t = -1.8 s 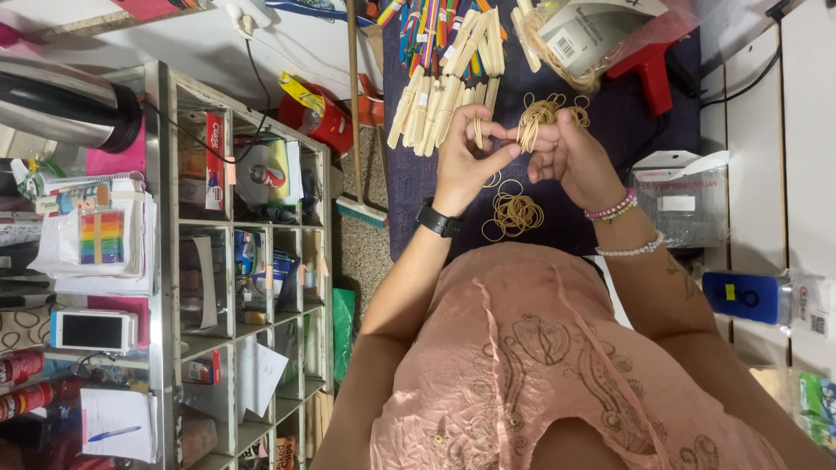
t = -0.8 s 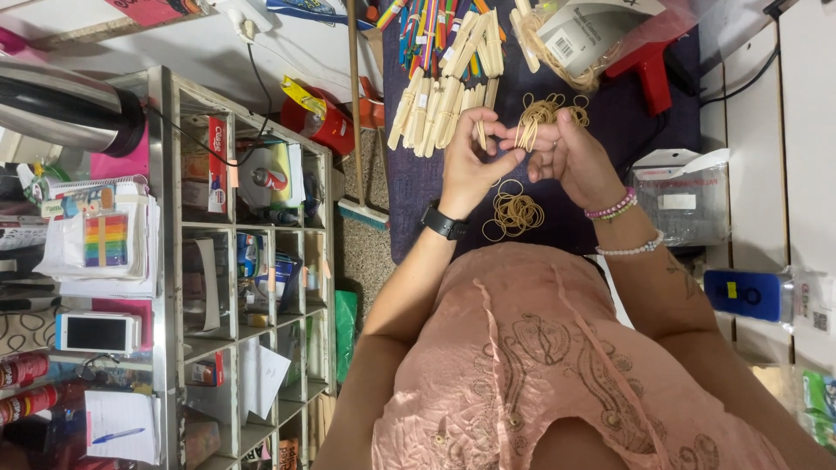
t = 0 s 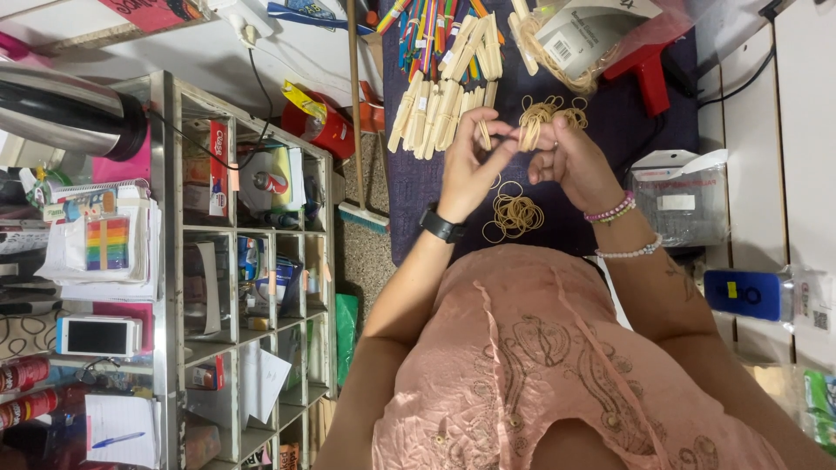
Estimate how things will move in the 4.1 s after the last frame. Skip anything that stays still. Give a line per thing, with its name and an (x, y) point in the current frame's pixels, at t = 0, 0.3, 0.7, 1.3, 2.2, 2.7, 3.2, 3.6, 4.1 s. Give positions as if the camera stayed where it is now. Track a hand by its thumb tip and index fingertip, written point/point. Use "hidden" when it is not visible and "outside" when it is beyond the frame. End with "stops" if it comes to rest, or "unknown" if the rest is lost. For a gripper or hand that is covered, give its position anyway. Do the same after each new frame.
bundle of tan rubber bands: (529, 136) (535, 135) (541, 134) (524, 138) (518, 142) (517, 146) (516, 148) (515, 147) (500, 140)
left hand: (516, 143)/(497, 115) (486, 159)/(490, 106) (488, 155)/(493, 104) (497, 136)/(487, 117) (506, 141)/(480, 117) (508, 144)/(482, 121) (508, 145)/(483, 122) (511, 145)/(484, 120) (519, 154)/(492, 118)
right hand: (558, 111)/(512, 129) (540, 132)/(522, 128) (554, 127)/(527, 130) (509, 146)/(517, 175) (508, 154)/(507, 170) (506, 158)/(512, 181) (504, 158)/(512, 182) (504, 158)/(512, 181) (507, 155)/(514, 174)

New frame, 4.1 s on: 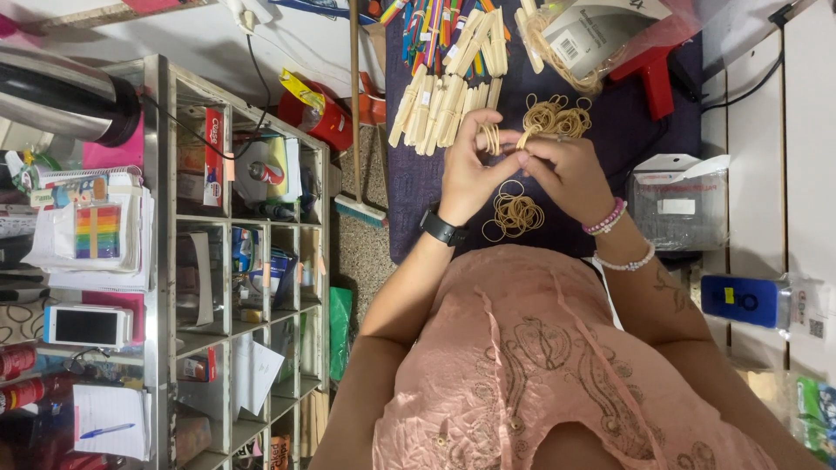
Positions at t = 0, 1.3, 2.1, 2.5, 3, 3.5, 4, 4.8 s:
bundle of tan rubber bands: (509, 140) (500, 151) (520, 146) (520, 148) (527, 151) (527, 145) (532, 138) (541, 143)
left hand: (528, 155)/(502, 116) (503, 163)/(509, 133) (513, 152)/(511, 116) (512, 148)/(505, 124) (528, 156)/(516, 129) (520, 146)/(514, 129) (530, 145)/(533, 137) (531, 159)/(527, 138)
right hand: (516, 154)/(522, 174) (524, 168)/(520, 171) (528, 155)/(520, 158) (529, 151)/(534, 137) (527, 146)/(530, 133) (533, 147)/(536, 132) (533, 147)/(545, 130) (568, 104)/(583, 107)

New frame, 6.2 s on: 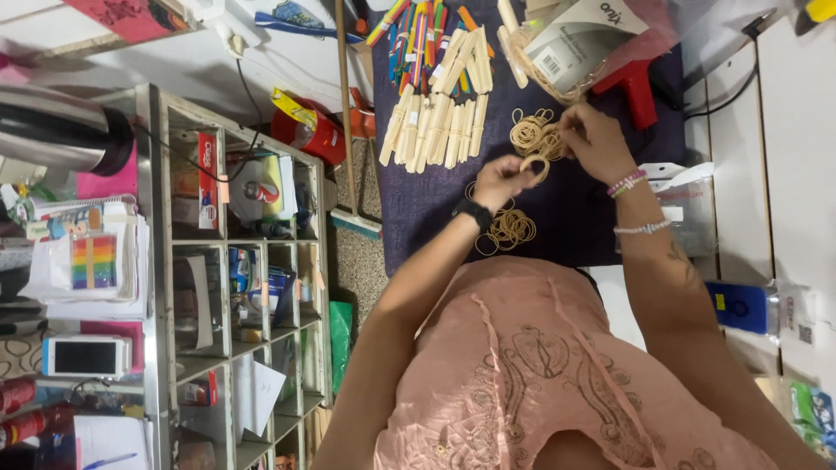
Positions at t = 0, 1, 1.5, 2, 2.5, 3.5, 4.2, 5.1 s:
bundle of tan rubber bands: (534, 167) (556, 182) stops
bundle of tan rubber bands: hidden hidden hidden (482, 185) (511, 186) (527, 158) (514, 158) (549, 145)
left hand: (534, 175)/(530, 167) (437, 206)/(437, 195) (474, 199)/(475, 196) (482, 184)/(478, 169) (509, 190)/(513, 164) (490, 206)/(498, 203) (482, 188)/(484, 178) (523, 192)/(523, 185)
right hand: (553, 135)/(555, 130) (590, 164)/(582, 152) (512, 208)/(511, 200) (511, 200)/(513, 201) (520, 167)/(510, 158) (566, 131)/(522, 132) (540, 133)/(500, 138) (553, 137)/(543, 116)

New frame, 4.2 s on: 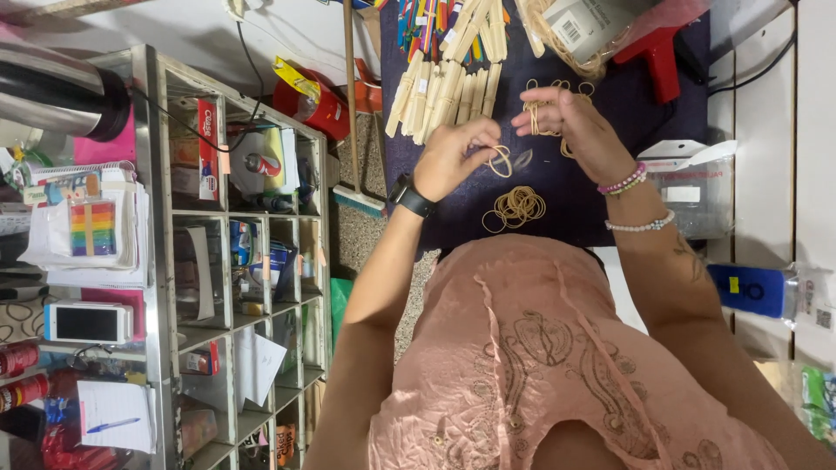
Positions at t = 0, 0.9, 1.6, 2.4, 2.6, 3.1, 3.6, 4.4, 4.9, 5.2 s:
bundle of tan rubber bands: (533, 119) (569, 109) (548, 127) (545, 117) (543, 119) (533, 126) (558, 123) (545, 109) (514, 124) (511, 127)
left hand: (497, 153)/(499, 141) (536, 162)/(537, 154) (546, 156)/(544, 153) (521, 189)/(521, 186) (510, 177)/(511, 179) (521, 130)/(526, 129) (514, 185)/(502, 179) (503, 135)/(505, 121) (493, 114)/(494, 101) (487, 111)/(488, 99)
right hand: (564, 90)/(519, 99) (574, 99)/(564, 77) (549, 126)/(539, 114) (548, 118)/(536, 104) (547, 116)/(535, 103) (518, 133)/(517, 110) (557, 107)/(549, 94) (537, 116)/(530, 97) (512, 135)/(511, 109) (503, 147)/(507, 123)

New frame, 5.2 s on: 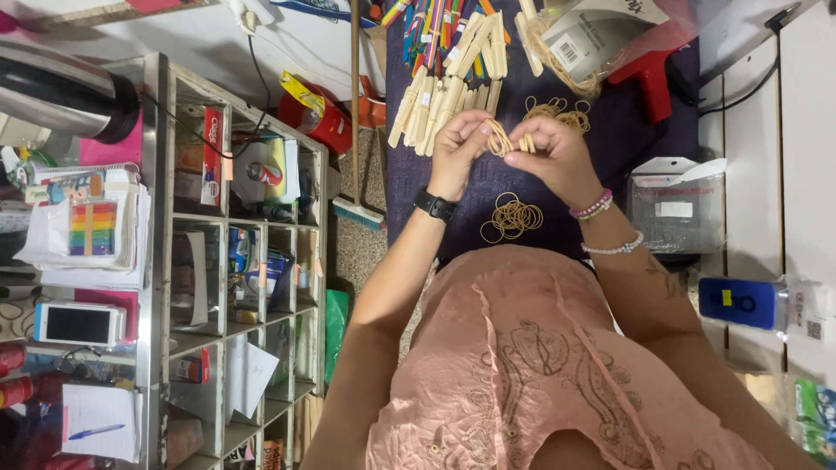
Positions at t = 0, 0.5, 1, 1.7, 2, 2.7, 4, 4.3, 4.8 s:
bundle of tan rubber bands: (512, 141) (512, 138) (474, 141) (479, 149) (495, 151) (504, 147) (528, 144) (532, 147) (520, 160)
left hand: (489, 125)/(491, 114) (480, 125)/(480, 120) (472, 128)/(474, 120) (482, 135)/(482, 129) (490, 139)/(491, 131) (483, 139)/(486, 134) (509, 207)/(508, 188) (504, 193)/(495, 170) (518, 178)/(508, 132)
right hand: (504, 159)/(509, 136) (508, 143)/(516, 125) (553, 108)/(560, 106) (544, 109)/(545, 100) (519, 128)/(515, 116) (513, 133)/(513, 122) (528, 135)/(523, 129) (524, 144)/(518, 137) (514, 167)/(501, 139)

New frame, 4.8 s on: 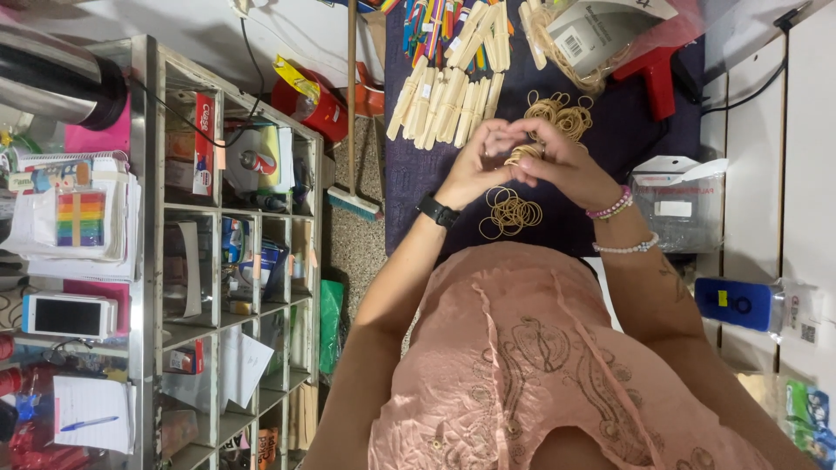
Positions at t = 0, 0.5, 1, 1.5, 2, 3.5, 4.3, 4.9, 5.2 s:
bundle of tan rubber bands: (525, 154) (511, 145) (507, 139) (496, 138) (512, 149) (524, 151) (500, 142) (510, 144) (519, 144)
left hand: (522, 172)/(512, 125) (502, 139)/(511, 124) (504, 122)/(521, 113) (500, 122)/(510, 114) (517, 145)/(522, 129) (521, 157)/(522, 151) (516, 155)/(504, 151) (516, 156)/(521, 154) (512, 155)/(519, 154)
right hand: (520, 162)/(506, 132) (523, 148)/(512, 129) (525, 133)/(522, 119) (526, 138)/(521, 138) (570, 106)/(557, 126) (528, 148)/(519, 143) (522, 160)/(509, 137) (522, 155)/(522, 117) (526, 152)/(532, 124)

